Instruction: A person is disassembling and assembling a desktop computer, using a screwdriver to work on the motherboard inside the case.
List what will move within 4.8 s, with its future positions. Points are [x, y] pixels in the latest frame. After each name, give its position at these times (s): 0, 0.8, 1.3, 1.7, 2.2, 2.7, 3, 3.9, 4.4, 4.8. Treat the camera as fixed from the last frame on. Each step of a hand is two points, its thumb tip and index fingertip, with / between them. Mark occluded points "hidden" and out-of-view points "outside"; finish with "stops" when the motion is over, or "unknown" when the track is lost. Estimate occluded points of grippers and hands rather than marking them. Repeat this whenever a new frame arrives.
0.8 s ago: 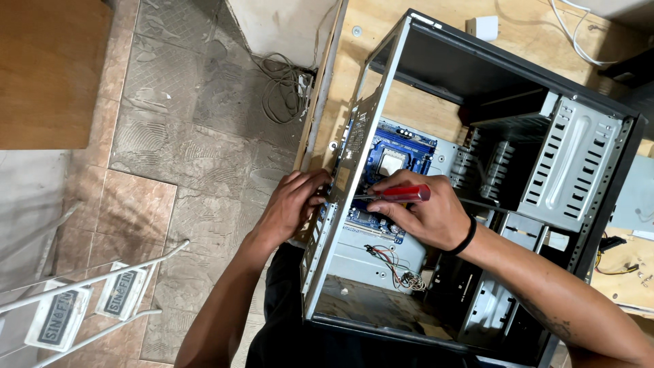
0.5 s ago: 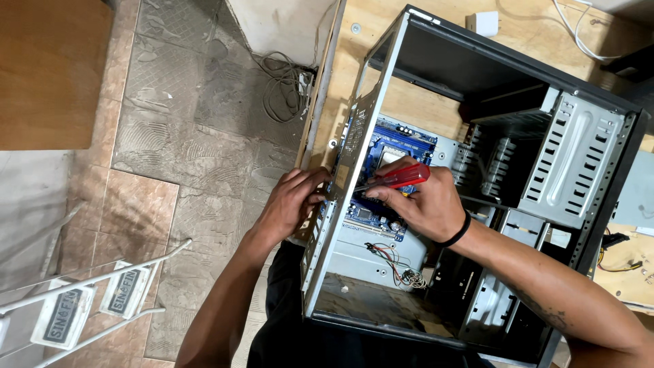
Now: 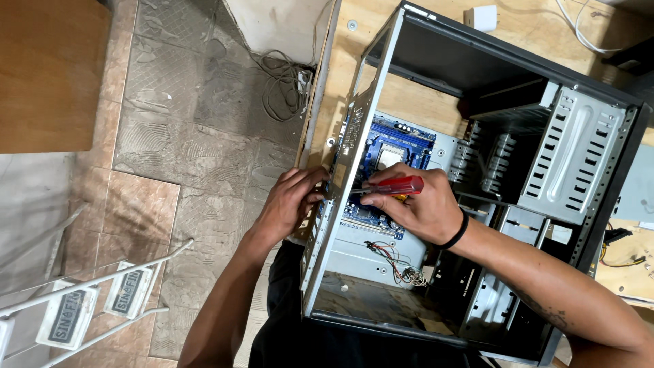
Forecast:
red-handled screwdriver: [393, 187] [380, 200] [387, 207] [394, 214] [395, 206] [413, 198] [401, 198] [398, 198] [396, 198] [393, 201]
left hand: [326, 194]/[330, 175] [359, 217]/[364, 193] [411, 229]/[410, 225] [385, 226]/[394, 221] [402, 216]/[393, 219] [393, 209]/[404, 210] [409, 215]/[398, 208] [406, 223]/[395, 212] [378, 202]/[381, 211] [399, 227]/[389, 218]
right hand: [364, 194]/[371, 182] [350, 210]/[388, 203] [361, 201]/[383, 203] [367, 218]/[361, 203] [359, 205]/[386, 195] [378, 210]/[385, 198] [378, 195]/[387, 191] [365, 203]/[389, 186] [360, 205]/[373, 193] [357, 210]/[386, 199]

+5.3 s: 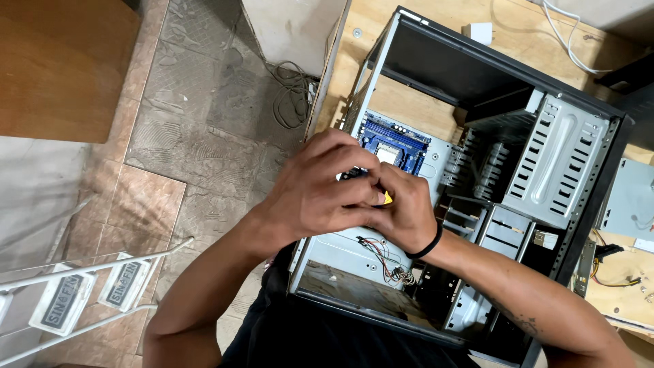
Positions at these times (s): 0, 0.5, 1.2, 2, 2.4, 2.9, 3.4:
left hand: [391, 213]/[376, 197] [373, 202]/[367, 199] [384, 205]/[376, 203] [378, 218]/[370, 204] [375, 211]/[377, 204] [372, 201]/[377, 198] [379, 203]/[372, 195]

